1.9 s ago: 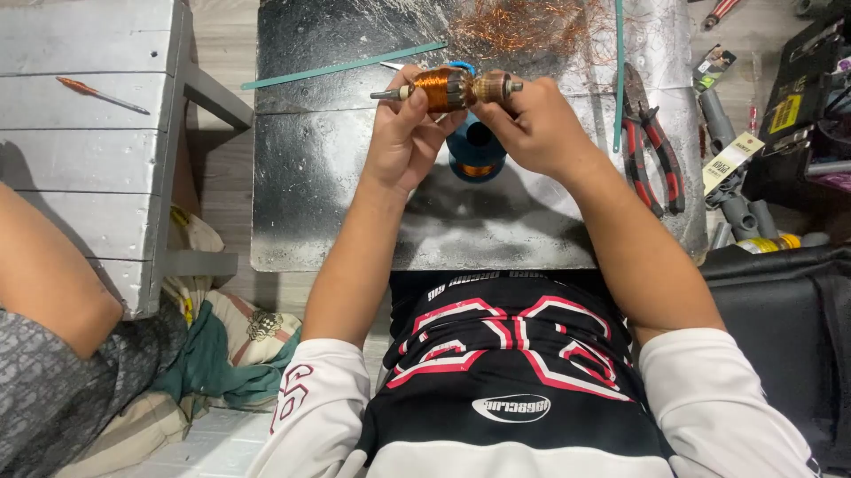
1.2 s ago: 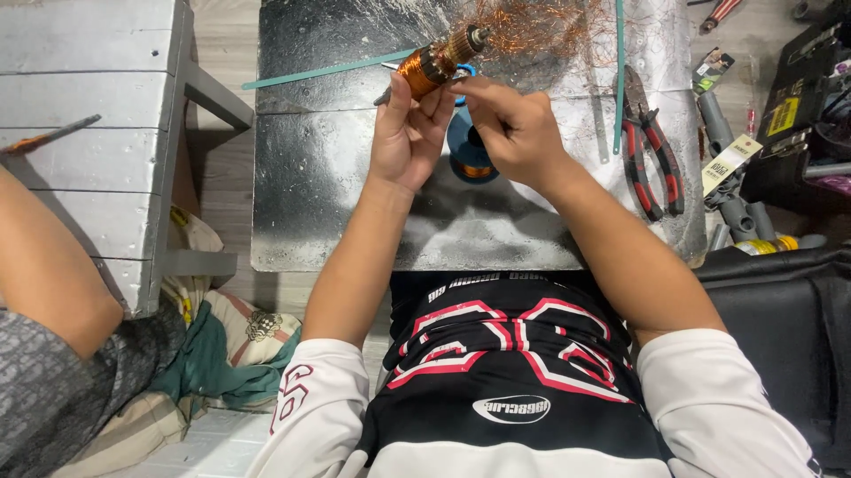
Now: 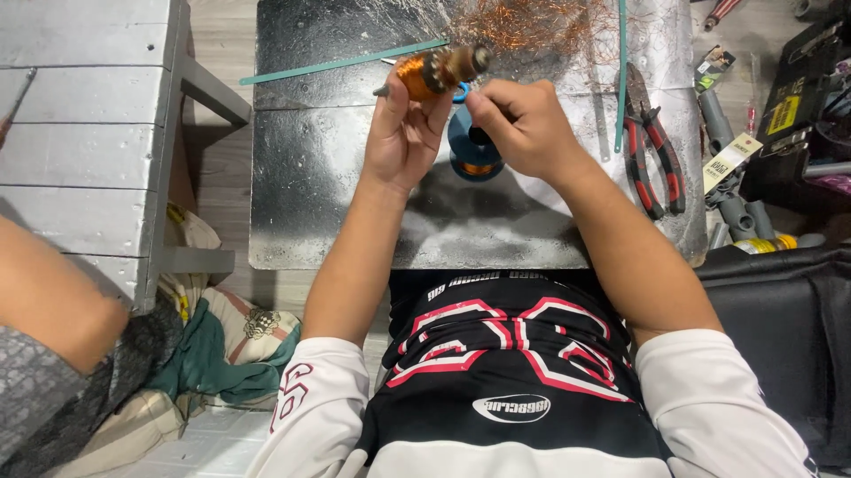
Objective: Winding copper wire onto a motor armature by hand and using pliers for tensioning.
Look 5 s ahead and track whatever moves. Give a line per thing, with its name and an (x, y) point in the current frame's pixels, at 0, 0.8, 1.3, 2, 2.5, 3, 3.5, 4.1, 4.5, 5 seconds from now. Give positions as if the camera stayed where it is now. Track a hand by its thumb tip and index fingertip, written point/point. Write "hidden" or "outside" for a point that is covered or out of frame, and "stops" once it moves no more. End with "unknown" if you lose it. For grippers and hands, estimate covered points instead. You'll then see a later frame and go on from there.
copper-wound motor armature: (429, 74) (477, 104) (465, 80) (457, 83) (453, 85) (456, 100) (460, 98) (463, 111) (456, 118) (449, 125)
left hand: (396, 79)/(421, 62) (475, 119)/(472, 83) (465, 99)/(453, 65) (452, 96)/(426, 96) (446, 98)/(425, 97) (455, 109)/(462, 77) (458, 99)/(463, 80) (451, 95)/(464, 93) (448, 98)/(465, 103) (441, 100)/(462, 117)
right hand: (471, 98)/(476, 127) (514, 80)/(514, 102) (502, 97)/(491, 111) (478, 108)/(470, 130) (466, 107)/(471, 143) (469, 126)/(477, 143) (481, 123)/(476, 119) (488, 130)/(493, 136) (487, 138)/(517, 143) (513, 114)/(522, 125)

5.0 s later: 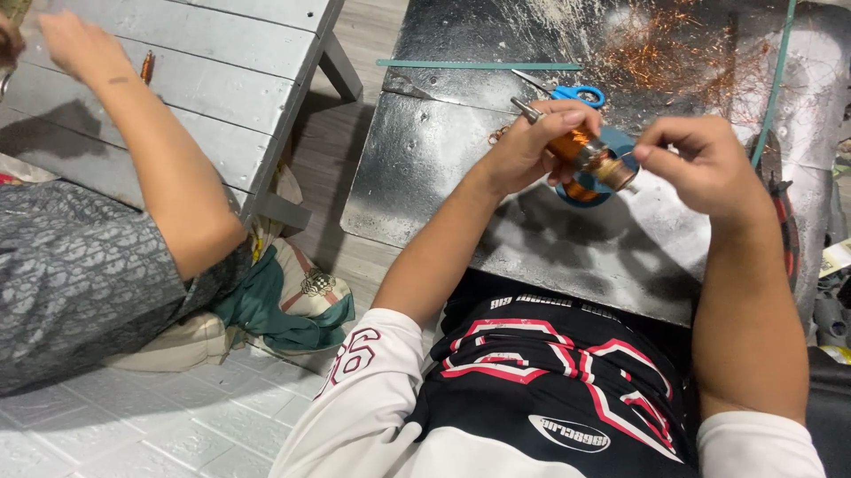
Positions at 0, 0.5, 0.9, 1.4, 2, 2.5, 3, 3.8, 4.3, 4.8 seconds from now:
copper-wound motor armature: (580, 147) (553, 117) (564, 110) (552, 103) (536, 92) (534, 91) (538, 95) (536, 93) (553, 114) (575, 151)
left hand: (582, 122)/(594, 143) (540, 84)/(559, 95) (555, 84)/(575, 97) (545, 83)/(556, 82) (520, 73)/(539, 77) (519, 73)/(536, 79) (521, 72)/(541, 83) (520, 77)/(535, 79) (549, 85)/(563, 104) (575, 115)/(589, 134)
right hand: (636, 152)/(642, 165) (637, 140)/(628, 150) (646, 133)/(637, 138) (600, 179)/(590, 170) (614, 157)/(587, 129) (673, 110)/(635, 86) (606, 143)/(607, 96) (549, 163)/(551, 161) (559, 150)/(592, 184) (596, 143)/(596, 162)

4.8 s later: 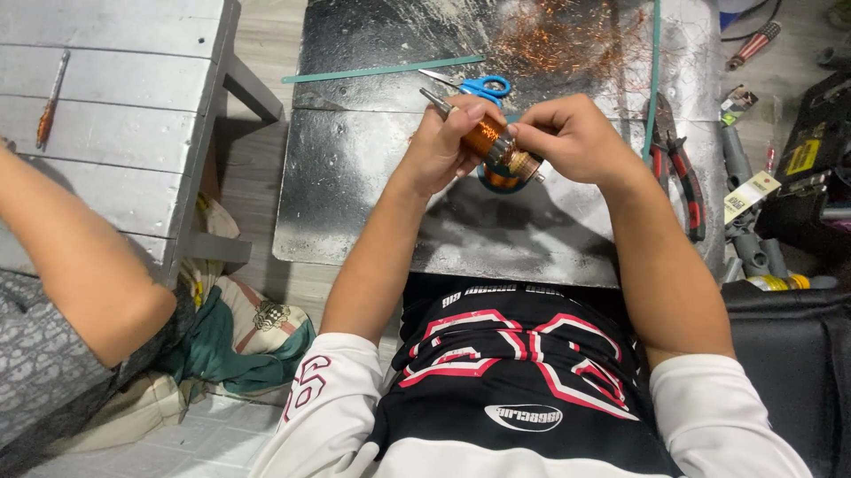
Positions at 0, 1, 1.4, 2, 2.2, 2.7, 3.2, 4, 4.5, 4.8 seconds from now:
copper-wound motor armature: (489, 139) (500, 123) (491, 106) (482, 90) (481, 86) (471, 77) (472, 74) (486, 109) (493, 129) (496, 119)
left hand: (481, 105)/(500, 121) (519, 145)/(515, 103) (513, 119)/(498, 87) (505, 96)/(486, 67) (495, 91)/(481, 60) (470, 83)/(469, 63) (461, 80)/(469, 59) (479, 104)/(497, 87) (484, 138)/(503, 98) (489, 129)/(505, 76)
right hand: (508, 128)/(512, 146) (538, 108)/(535, 128) (523, 119)/(519, 135) (513, 117)/(509, 135) (513, 124)/(511, 141) (495, 151)/(512, 165) (489, 154)/(512, 174) (514, 133)/(540, 155) (535, 102)/(538, 126) (540, 100)/(531, 114)

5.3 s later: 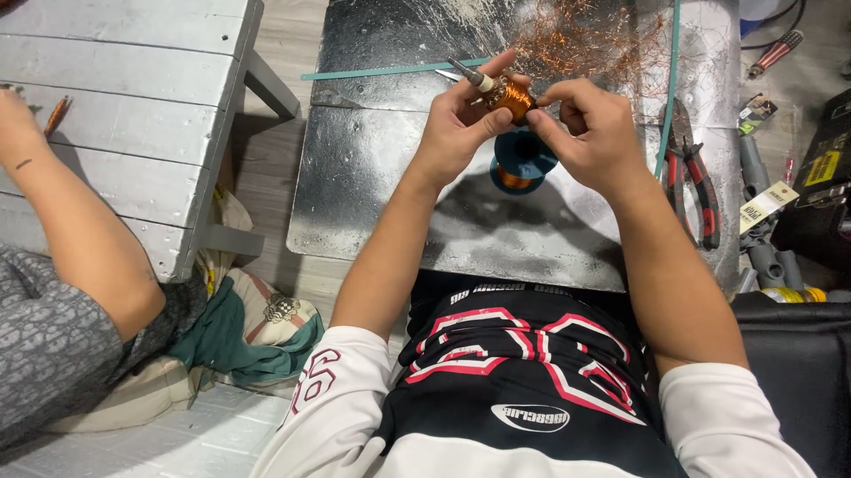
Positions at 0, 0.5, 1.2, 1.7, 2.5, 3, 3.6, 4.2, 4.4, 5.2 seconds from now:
copper-wound motor armature: (512, 100) (510, 99) (499, 94) (493, 93) (503, 110) (504, 112) (494, 105) (471, 72) (472, 69) (504, 88)
left hand: (511, 112)/(511, 56) (520, 127)/(511, 52) (516, 112)/(494, 74) (509, 116)/(478, 83) (499, 125)/(483, 109) (494, 124)/(514, 84) (487, 114)/(490, 54) (464, 82)/(463, 70) (472, 86)/(448, 63) (514, 112)/(503, 65)
right hand: (532, 115)/(544, 106) (528, 109)/(544, 106) (528, 116)/(524, 112) (518, 128)/(514, 120) (510, 131)/(526, 139) (525, 131)/(523, 128) (528, 124)/(515, 127) (512, 126)/(506, 123) (506, 136)/(499, 134) (571, 81)/(563, 80)

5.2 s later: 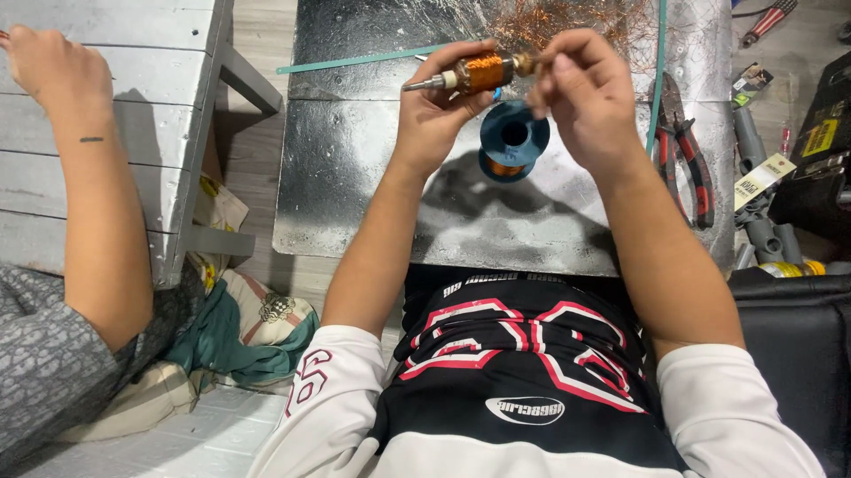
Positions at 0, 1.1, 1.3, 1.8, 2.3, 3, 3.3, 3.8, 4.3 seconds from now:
copper-wound motor armature: (484, 72) (490, 74) (478, 66) (468, 60) (465, 63) (465, 77) (468, 81) (475, 103) (469, 89)
left hand: (497, 97)/(482, 48) (499, 96)/(490, 56) (492, 88)/(473, 49) (484, 82)/(462, 42) (470, 84)/(456, 50) (457, 86)/(456, 82) (451, 78)/(478, 71) (448, 100)/(487, 79) (441, 67)/(466, 47)
right hand: (554, 61)/(546, 60) (534, 67)/(515, 64) (533, 66)/(518, 63) (514, 87)/(498, 89) (488, 124)/(478, 111) (489, 114)/(475, 107) (493, 107)/(498, 133) (498, 105)/(492, 116) (496, 111)/(493, 115)

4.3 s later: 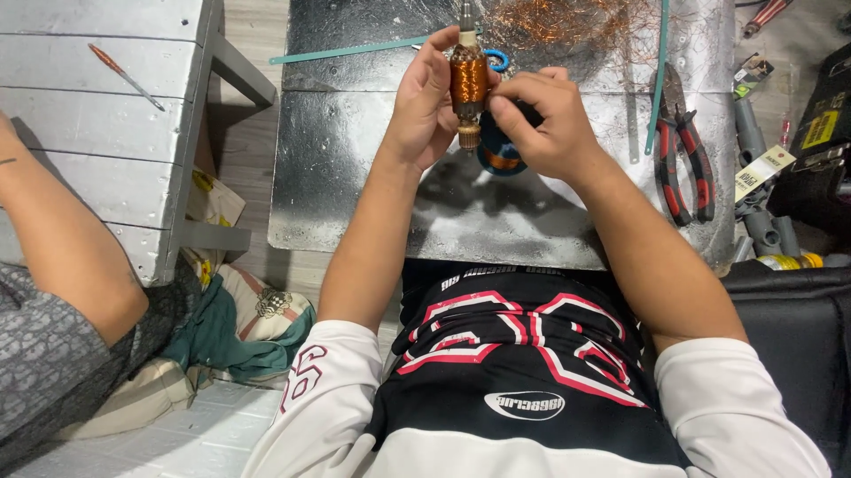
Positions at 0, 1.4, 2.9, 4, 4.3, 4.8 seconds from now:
copper-wound motor armature: (468, 80) (480, 52) (485, 61) (448, 39) (439, 36) (421, 31)
blue spool of copper wire: (501, 143) (501, 143) (501, 143) (508, 138) (512, 140) (543, 128)
left hand: (439, 58)/(464, 37) (479, 76)/(469, 26) (473, 71)/(454, 14) (444, 63)/(421, 38) (433, 58)/(412, 42) (410, 50)/(389, 54)
right hand: (496, 103)/(492, 107) (504, 81)/(500, 76) (521, 93)/(521, 83) (493, 130)/(489, 87) (504, 147)/(488, 110) (557, 96)/(559, 66)

